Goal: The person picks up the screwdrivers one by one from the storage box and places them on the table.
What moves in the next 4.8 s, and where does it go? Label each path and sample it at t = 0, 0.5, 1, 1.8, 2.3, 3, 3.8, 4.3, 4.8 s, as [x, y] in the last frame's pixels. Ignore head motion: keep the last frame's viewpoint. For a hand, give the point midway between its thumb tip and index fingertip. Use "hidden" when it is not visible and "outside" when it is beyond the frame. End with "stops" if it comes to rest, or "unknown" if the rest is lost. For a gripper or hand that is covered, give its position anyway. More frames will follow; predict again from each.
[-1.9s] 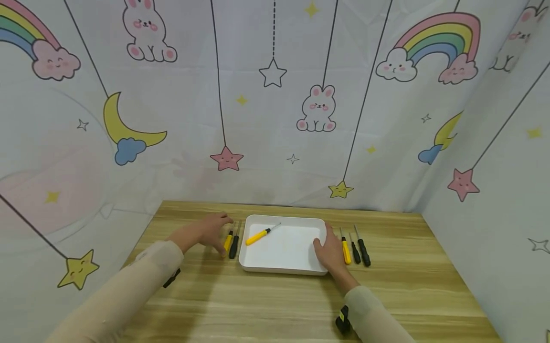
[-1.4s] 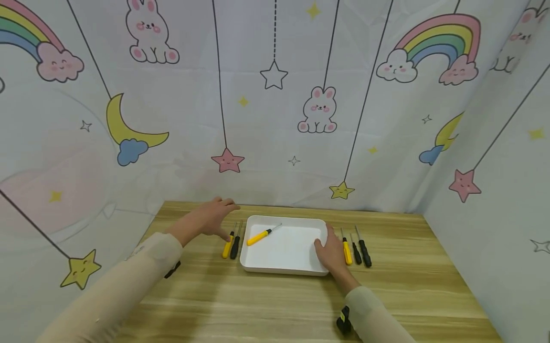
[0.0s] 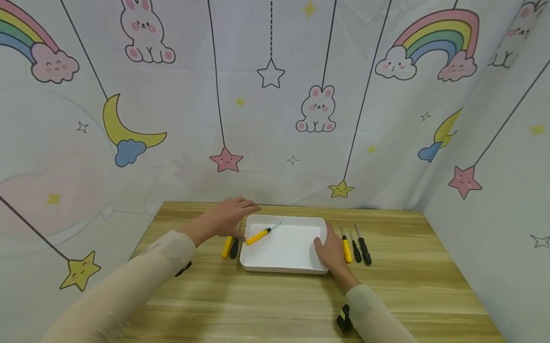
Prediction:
left hand: [250, 224] [256, 229] [256, 231] [258, 235] [258, 237] [260, 238] [266, 243] [266, 245] [264, 247]

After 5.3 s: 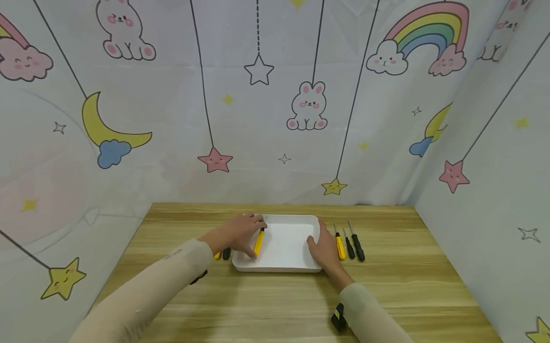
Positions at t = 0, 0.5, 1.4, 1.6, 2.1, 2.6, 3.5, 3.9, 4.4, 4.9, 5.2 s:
yellow-handled screwdriver: [260, 238] [257, 232] [242, 228] [239, 228] [232, 227] [226, 226] [216, 225] [214, 226] [212, 231] [212, 234] [212, 239]
left hand: [259, 241] [255, 234] [241, 230] [238, 230] [232, 229] [226, 228] [216, 227] [213, 229] [211, 232] [212, 237] [212, 241]

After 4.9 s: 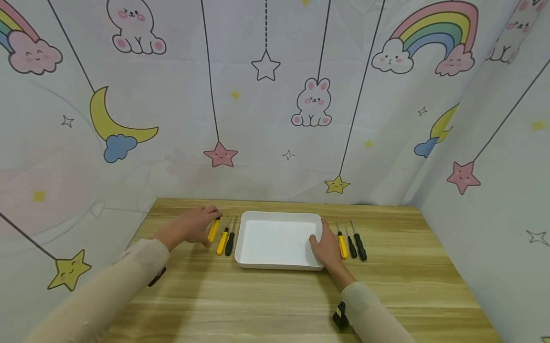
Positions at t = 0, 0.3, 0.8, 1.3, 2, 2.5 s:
left hand: [214, 229] [214, 233] [215, 237] stops

